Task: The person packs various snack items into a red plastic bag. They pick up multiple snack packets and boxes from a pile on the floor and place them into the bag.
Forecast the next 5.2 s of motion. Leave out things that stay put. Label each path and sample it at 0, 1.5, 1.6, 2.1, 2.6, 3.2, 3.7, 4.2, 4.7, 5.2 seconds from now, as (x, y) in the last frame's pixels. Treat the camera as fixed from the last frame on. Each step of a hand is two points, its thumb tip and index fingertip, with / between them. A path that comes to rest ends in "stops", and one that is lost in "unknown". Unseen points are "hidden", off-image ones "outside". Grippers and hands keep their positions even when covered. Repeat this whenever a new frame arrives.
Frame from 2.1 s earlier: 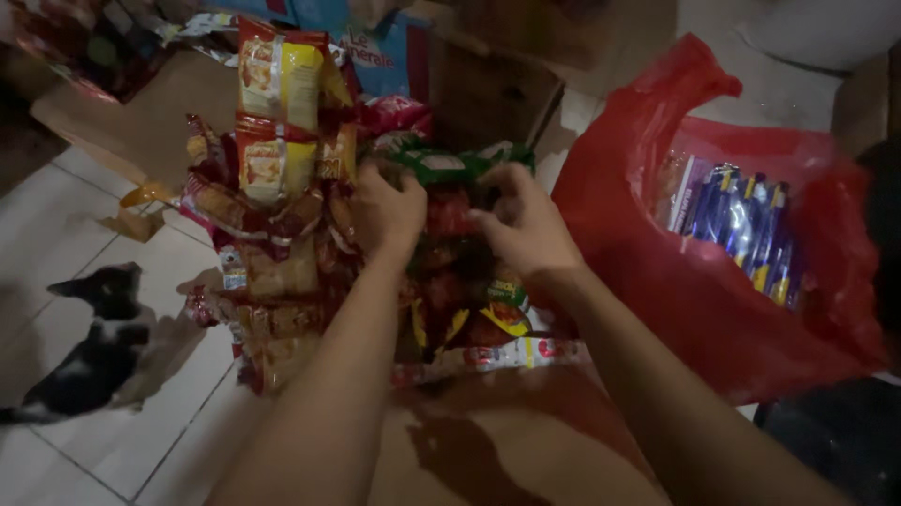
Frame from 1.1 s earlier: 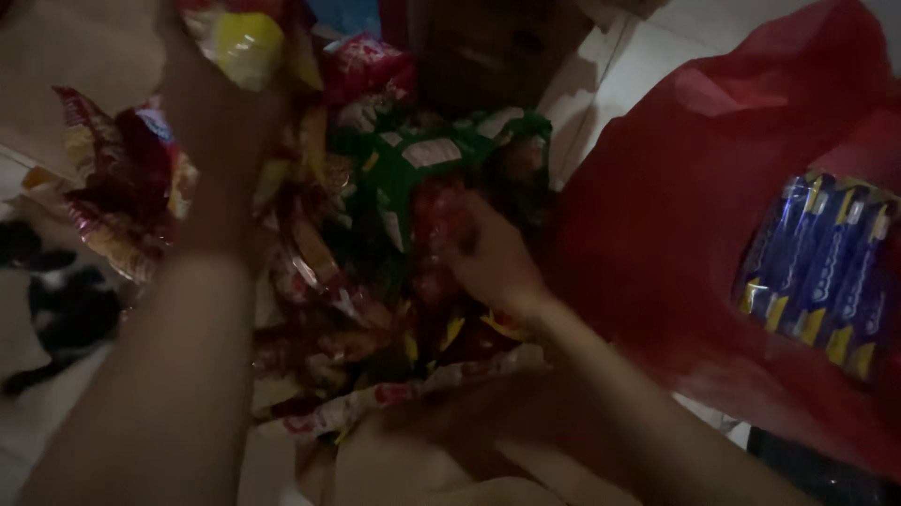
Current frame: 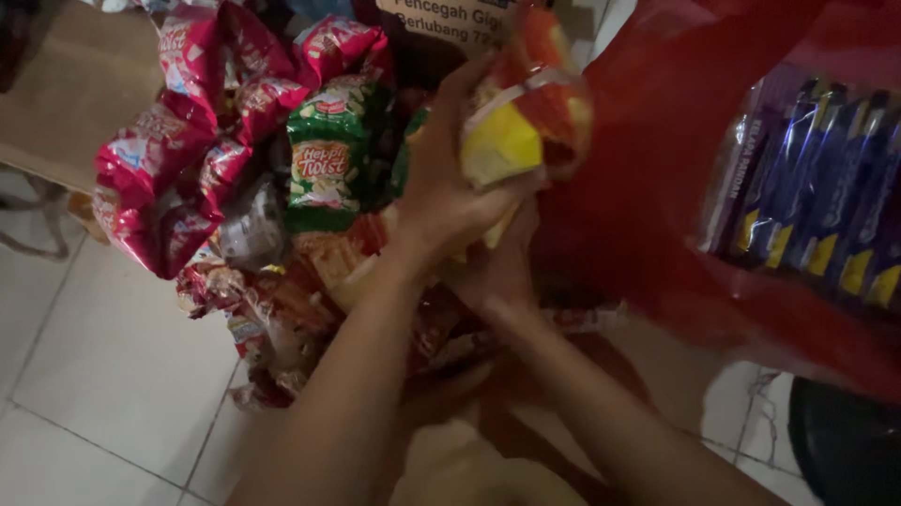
yellow-orange snack packet strip: (507, 141) (392, 242) stops
left hand: (549, 177)/(493, 58) (199, 19)/(152, 51) (200, 17)/(159, 62) (183, 29)/(154, 48) (146, 110)/(119, 80) (443, 308)/(356, 229) (443, 407)/(280, 348) (257, 266)/(73, 236) unknown
right hand: (438, 239)/(493, 179) (240, 88)/(259, 79) (248, 84)/(267, 74) (271, 86)/(287, 72) (273, 85)/(303, 81) (372, 326)/(451, 156) (465, 488)/(436, 351) unknown

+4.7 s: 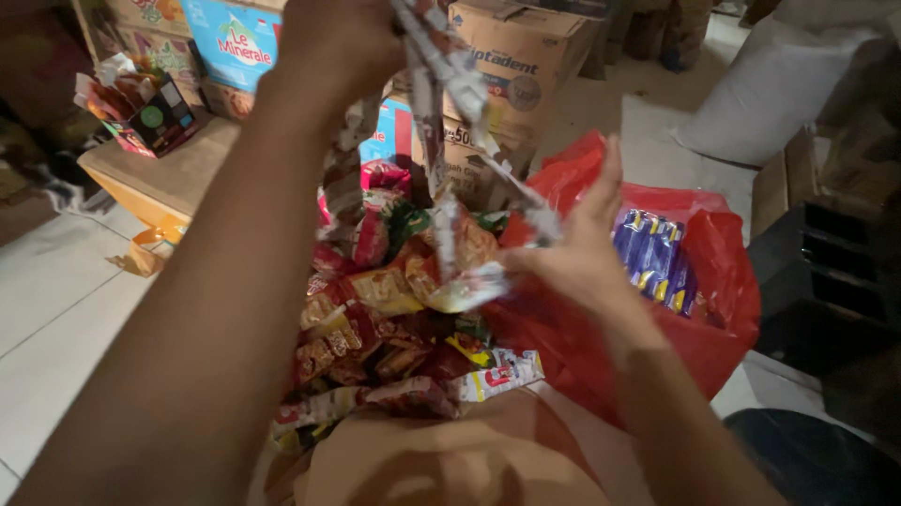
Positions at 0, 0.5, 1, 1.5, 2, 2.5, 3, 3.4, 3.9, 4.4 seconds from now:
white and brown sachet strip: (450, 141) (530, 123) (501, 138) (474, 104) (416, 114) (424, 148) (541, 205) (659, 237) (641, 265) (618, 323)
red plastic bag: (648, 288) (648, 288) (648, 288) (648, 288) (648, 288) (648, 288) (648, 288) (648, 288) (630, 318) (636, 306)
left hand: (417, 48)/(408, 25) (512, 48)/(502, 21) (436, 134)/(434, 125) (404, 95)/(453, 102) (360, 87)/(406, 64) (386, 170)/(356, 102) (535, 247)/(506, 170) (606, 286)/(619, 164) (572, 346)/(576, 331) (572, 344)/(577, 332)
right hand: (506, 258)/(622, 138) (459, 210)/(488, 186) (533, 164)/(517, 153) (533, 101)/(496, 101) (468, 207)/(488, 146) (529, 155)/(469, 179) (577, 179)/(527, 161) (695, 216)/(673, 197) (642, 295)/(637, 261) (596, 338)/(599, 283)

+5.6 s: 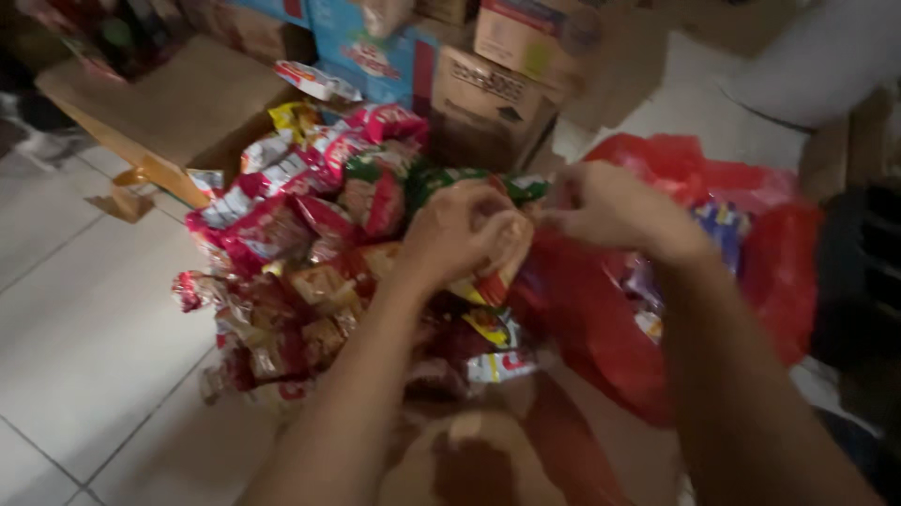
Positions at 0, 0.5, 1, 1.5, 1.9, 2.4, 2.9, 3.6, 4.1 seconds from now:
red and white Milkita candy strip: (479, 368) (479, 368) (479, 368) (479, 368) (203, 225) (264, 202) (331, 80) (391, 60) (437, 93)
pink snack packet strip: (289, 197) (265, 191) (269, 159) (251, 126) (229, 120) (266, 316) stops
left hand: (507, 218)/(500, 210) (329, 167)/(317, 158) (218, 206)/(173, 222) (245, 252)/(215, 247) (237, 235)/(192, 247) (251, 192)/(216, 188) (336, 123)/(301, 88) outside (426, 225)/(419, 163)
right hand: (543, 222)/(557, 208) (372, 206)/(372, 192) (322, 187)/(329, 182) (310, 187)/(312, 182) (306, 210)/(308, 202) (296, 234)/(298, 211) (343, 217)/(349, 170) (381, 215)/(381, 204) outside

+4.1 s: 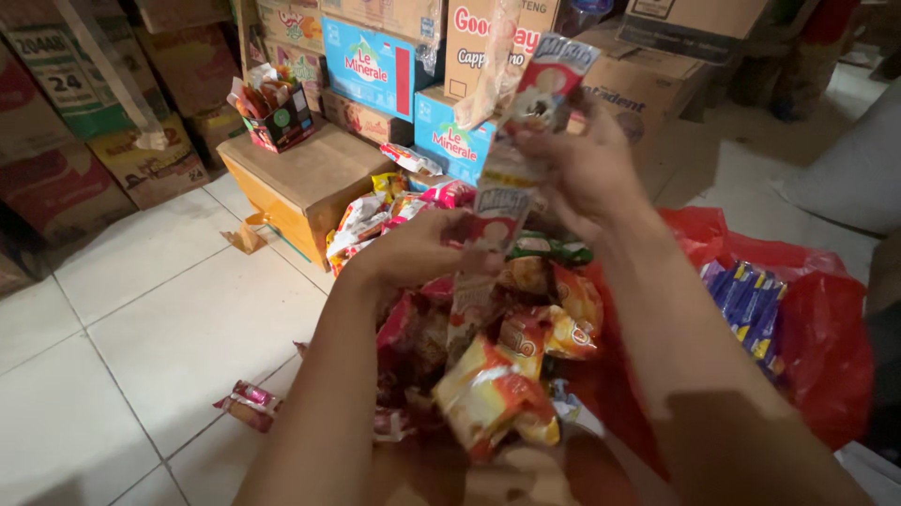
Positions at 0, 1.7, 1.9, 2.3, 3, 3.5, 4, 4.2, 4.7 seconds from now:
red and white Milkita candy strip: (507, 190) (523, 131) (465, 119) (549, 123) (573, 105) (573, 146) (733, 231) (839, 287) (718, 365)
red plastic bag: (739, 330) (739, 330) (739, 330) (739, 330) (739, 330) (739, 330) (739, 330) (739, 330) (711, 356)
right hand: (520, 132)/(556, 82) (492, 227)/(546, 175) (532, 236)/(557, 179) (588, 127)/(620, 36) (699, 61)/(694, 32) (626, 193)/(599, 175) (731, 286)/(741, 262) (818, 318)/(809, 306) (760, 396)/(786, 351)

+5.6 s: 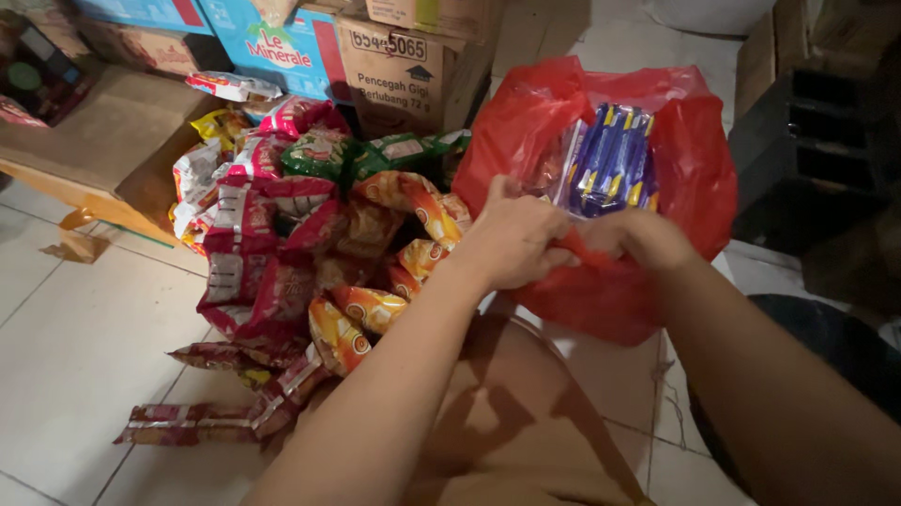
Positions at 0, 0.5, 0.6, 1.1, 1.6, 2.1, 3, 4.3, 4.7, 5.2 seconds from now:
yellow-orange snack packet strip: (408, 267) (408, 267) (408, 267) (408, 267) (340, 283) (255, 411) stops
maroon biscuit packet strip: (232, 417) (232, 417) (232, 417) (232, 417) (232, 417) (208, 432) (202, 322) (27, 89) (137, 53) (206, 133)
left hand: (571, 266)/(571, 250) (588, 269)/(590, 259) (576, 259)/(586, 243) (577, 263)/(594, 250) (344, 197)/(351, 189) (295, 344)/(295, 347) (179, 317)/(175, 334) (118, 191)/(60, 207) outside (140, 81)/outside
right hand: (577, 265)/(583, 270) (555, 288)/(564, 293) (556, 290)/(566, 295) (562, 279)/(575, 285) (477, 201)/(497, 208) (264, 340)/(254, 328) (245, 299)/(243, 268) outside (412, 111)/(422, 71) (241, 160)/outside

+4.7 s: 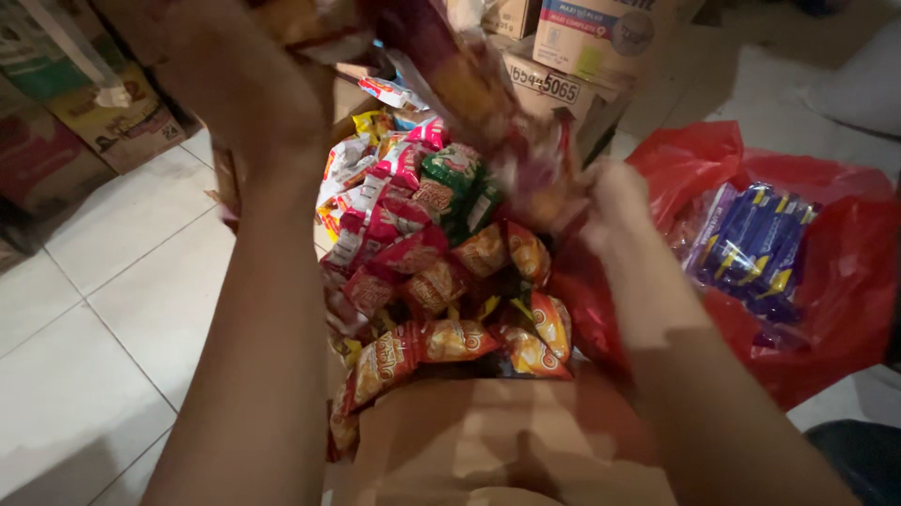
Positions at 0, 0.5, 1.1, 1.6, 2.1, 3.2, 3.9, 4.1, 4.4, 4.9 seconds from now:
maroon biscuit packet strip: (436, 77) (479, 138) (531, 125) (572, 104) (538, 90) (461, 144) (577, 167) (678, 167) (844, 211) (779, 226)
red plastic bag: (732, 267) (732, 267) (732, 267) (732, 267) (732, 267) (732, 267) (732, 267) (732, 267) (707, 307) (660, 289)
left hand: (300, 28)/outside (422, 96)/(455, 31) (501, 172)/(458, 97) (538, 252)/(436, 167) (518, 209)/(410, 155) (418, 203)/(411, 188) (533, 219)/(539, 213) (601, 221)/(600, 205) (683, 242)/(625, 178) (572, 213)/(561, 187)
right hand: (586, 161)/(594, 133) (464, 166)/(512, 41) (598, 62)/(626, 4) (671, 58)/(696, 22) (614, 62)/(581, 34) (581, 121)/(547, 121) (652, 166)/(619, 173) (754, 176)/(716, 177) outside (840, 258)/(864, 243)

